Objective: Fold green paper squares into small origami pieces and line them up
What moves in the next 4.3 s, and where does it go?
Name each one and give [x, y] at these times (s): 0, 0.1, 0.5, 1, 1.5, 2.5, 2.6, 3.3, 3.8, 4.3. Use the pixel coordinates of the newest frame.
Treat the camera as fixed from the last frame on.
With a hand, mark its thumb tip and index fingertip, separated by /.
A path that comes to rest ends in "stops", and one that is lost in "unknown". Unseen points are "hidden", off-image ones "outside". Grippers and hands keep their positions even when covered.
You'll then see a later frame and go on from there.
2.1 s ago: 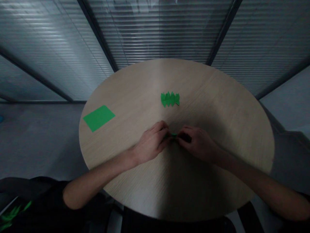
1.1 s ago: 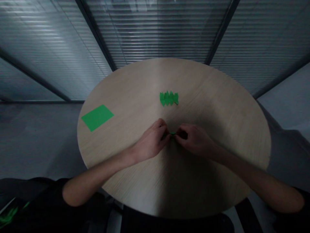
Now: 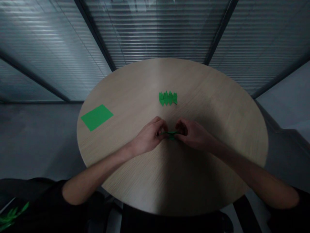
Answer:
folded green origami paper: [171, 135] [171, 134] [169, 135] [172, 134] [170, 133] [171, 128] [172, 129] [168, 134] stops
left hand: [166, 134]/[167, 134] [166, 135]/[167, 133] [169, 138]/[172, 136] [168, 139]/[171, 136] [172, 137]/[171, 133] [168, 131]/[171, 129] [166, 130]/[170, 132] [166, 140]/[168, 138] [166, 140]/[167, 139] [166, 137]/[167, 139]
right hand: [177, 136]/[177, 132] [176, 136]/[177, 131] [176, 136]/[174, 131] [177, 138]/[175, 138] [175, 134]/[178, 136] [173, 135]/[175, 140] [176, 131]/[177, 133] [175, 138]/[168, 137] [172, 138]/[169, 137] [171, 135]/[171, 138]

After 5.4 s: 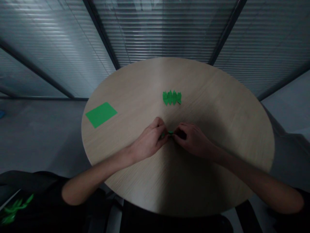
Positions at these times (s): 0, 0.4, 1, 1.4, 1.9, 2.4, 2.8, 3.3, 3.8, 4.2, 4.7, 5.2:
folded green origami paper: [170, 133] [171, 134] [170, 133] [170, 133] [170, 134] [171, 134] [170, 134] [169, 133] [169, 132] [173, 123] [174, 124] [176, 122]
left hand: [168, 136]/[166, 138] [168, 135]/[166, 139] [168, 135]/[166, 139] [167, 136]/[166, 137] [167, 134]/[168, 134] [165, 133]/[168, 135] [165, 134]/[168, 135] [167, 134]/[167, 132] [169, 134]/[168, 130] [174, 130]/[171, 132] [176, 132]/[172, 134] [176, 126]/[169, 129]
right hand: [174, 135]/[177, 137] [174, 136]/[177, 136] [173, 135]/[177, 136] [173, 135]/[178, 136] [173, 135]/[177, 135] [175, 134]/[176, 131] [173, 134]/[174, 131] [175, 135]/[175, 132] [175, 135]/[177, 134] [173, 130]/[177, 130] [175, 127]/[175, 128] [178, 125]/[176, 124]

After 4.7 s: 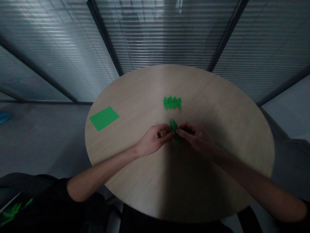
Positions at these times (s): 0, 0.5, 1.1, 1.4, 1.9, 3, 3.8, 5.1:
left hand: [176, 136]/[172, 138] [176, 129]/[169, 132] [177, 130]/[172, 135] [177, 129]/[173, 135] [178, 128]/[173, 129] [174, 128]/[172, 126] [174, 129]/[171, 130] [173, 129]/[173, 128]
right hand: [175, 131]/[175, 132] [178, 128]/[176, 128] [177, 131]/[176, 133] [176, 131]/[176, 134] [177, 128]/[176, 129] [177, 130]/[173, 130] [178, 128]/[180, 127] [180, 129]/[179, 129]

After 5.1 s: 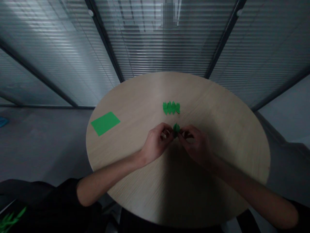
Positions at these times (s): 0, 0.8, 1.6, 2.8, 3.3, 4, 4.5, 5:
left hand: [173, 134]/[172, 133] [175, 135]/[175, 138] [176, 135]/[178, 139] [176, 135]/[178, 136] [176, 137]/[176, 140] [176, 137]/[176, 139] [178, 135]/[175, 140] [179, 135]/[175, 140]

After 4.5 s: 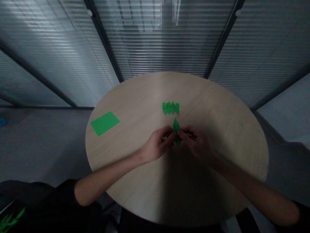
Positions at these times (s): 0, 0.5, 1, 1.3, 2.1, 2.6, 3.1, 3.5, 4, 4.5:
folded green origami paper: [176, 130] [176, 131] [177, 133] [176, 132] [172, 136] stops
left hand: [177, 134]/[175, 140] [178, 134]/[175, 139] [179, 137]/[172, 139] [178, 136]/[171, 139] [175, 128]/[170, 139] [173, 127]/[170, 138] [173, 127]/[170, 138] [172, 126]/[169, 138] [172, 126]/[168, 137] [171, 123]/[167, 132]
right hand: [178, 132]/[177, 135] [177, 133]/[176, 136] [176, 135]/[177, 139] [175, 138]/[175, 142] [171, 141]/[172, 146] [170, 141]/[172, 147] [169, 142]/[170, 148] [169, 144]/[171, 150] [168, 146]/[169, 149] [170, 141]/[175, 152]

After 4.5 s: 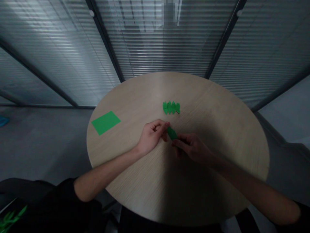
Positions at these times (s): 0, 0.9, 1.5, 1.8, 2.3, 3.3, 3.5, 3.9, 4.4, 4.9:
folded green origami paper: [172, 134] [173, 134] [175, 129] [176, 130] [176, 129] [176, 132] [177, 132] [176, 131] stops
left hand: [171, 122]/[168, 132] [173, 129]/[172, 128] [175, 132]/[170, 129] [175, 132]/[171, 127] [174, 132]/[170, 128] [172, 141]/[175, 139] [172, 144]/[177, 141] [174, 143]/[179, 138] [173, 144]/[180, 138] [173, 145]/[182, 138]
right hand: [170, 141]/[175, 151] [173, 139]/[176, 146] [173, 135]/[172, 142] [174, 133]/[174, 143] [174, 134]/[174, 144] [174, 135]/[175, 142] [176, 135]/[174, 141] [176, 134]/[172, 139] [178, 134]/[172, 137] [179, 131]/[175, 138]

